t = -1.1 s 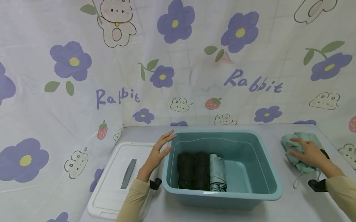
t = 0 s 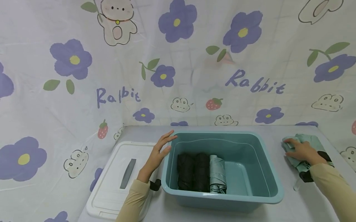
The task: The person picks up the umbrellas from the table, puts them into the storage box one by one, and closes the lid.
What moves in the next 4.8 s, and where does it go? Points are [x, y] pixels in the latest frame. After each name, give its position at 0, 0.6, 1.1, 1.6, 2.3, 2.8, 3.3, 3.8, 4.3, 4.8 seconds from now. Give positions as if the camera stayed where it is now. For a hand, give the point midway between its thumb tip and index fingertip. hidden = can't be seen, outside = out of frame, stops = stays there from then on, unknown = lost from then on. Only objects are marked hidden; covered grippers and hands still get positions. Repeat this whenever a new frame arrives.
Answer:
light teal folded umbrella: [296, 155] [297, 155] [296, 155] [291, 152] [285, 147] [283, 145] [283, 141] [282, 136] [280, 134] [276, 133]
right hand: [278, 144] [278, 143] [278, 138] [276, 134] [272, 131] [272, 128] [271, 125] [271, 119] [270, 117] [266, 116]

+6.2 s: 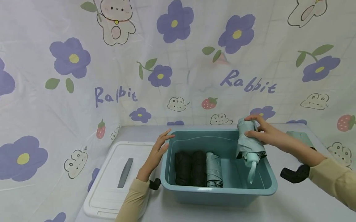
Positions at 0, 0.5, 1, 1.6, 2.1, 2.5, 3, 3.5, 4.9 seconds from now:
light teal folded umbrella: [250, 141] [244, 147] [238, 148] [236, 153] [235, 158] [231, 161] [230, 165] [230, 168] [229, 171]
right hand: [242, 124] [237, 128] [231, 129] [228, 136] [226, 141] [222, 145] [221, 148] [221, 152] [221, 156]

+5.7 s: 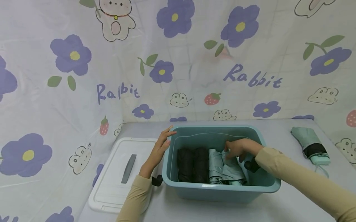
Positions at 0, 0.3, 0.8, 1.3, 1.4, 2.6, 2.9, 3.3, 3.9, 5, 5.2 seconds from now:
right hand: [223, 151] [226, 149] [226, 147] [227, 142] [227, 140] [245, 124] [250, 121] [258, 120] [270, 128] [285, 134] [288, 136]

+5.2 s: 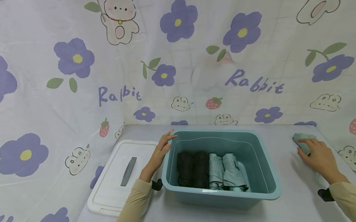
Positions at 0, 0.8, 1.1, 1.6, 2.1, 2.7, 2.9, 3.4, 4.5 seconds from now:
teal folded umbrella with black band: [309, 144] [309, 144] [309, 144] [309, 144] [309, 147] [308, 147] [308, 147] [308, 150] [300, 153]
right hand: [290, 142] [295, 148] [297, 149] [297, 147] [296, 144] [297, 143] [296, 144] [294, 145] [288, 146]

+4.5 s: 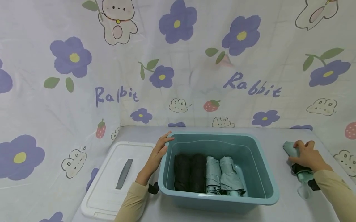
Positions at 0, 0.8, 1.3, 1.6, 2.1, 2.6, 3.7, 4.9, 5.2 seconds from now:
teal folded umbrella with black band: [298, 158] [299, 153] [300, 149] [296, 146] [289, 143] [282, 140] [252, 153] [244, 167] [244, 170]
right hand: [285, 149] [285, 141] [284, 136] [283, 135] [277, 131] [271, 127] [240, 138] [232, 151] [232, 153]

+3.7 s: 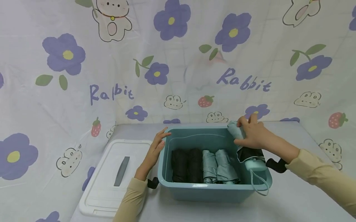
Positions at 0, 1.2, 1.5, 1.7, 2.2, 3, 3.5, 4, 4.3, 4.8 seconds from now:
teal folded umbrella with black band: [246, 145] [238, 158] [238, 161] [238, 162] stops
right hand: [233, 131] [227, 144] [226, 146] [226, 147] [224, 149] stops

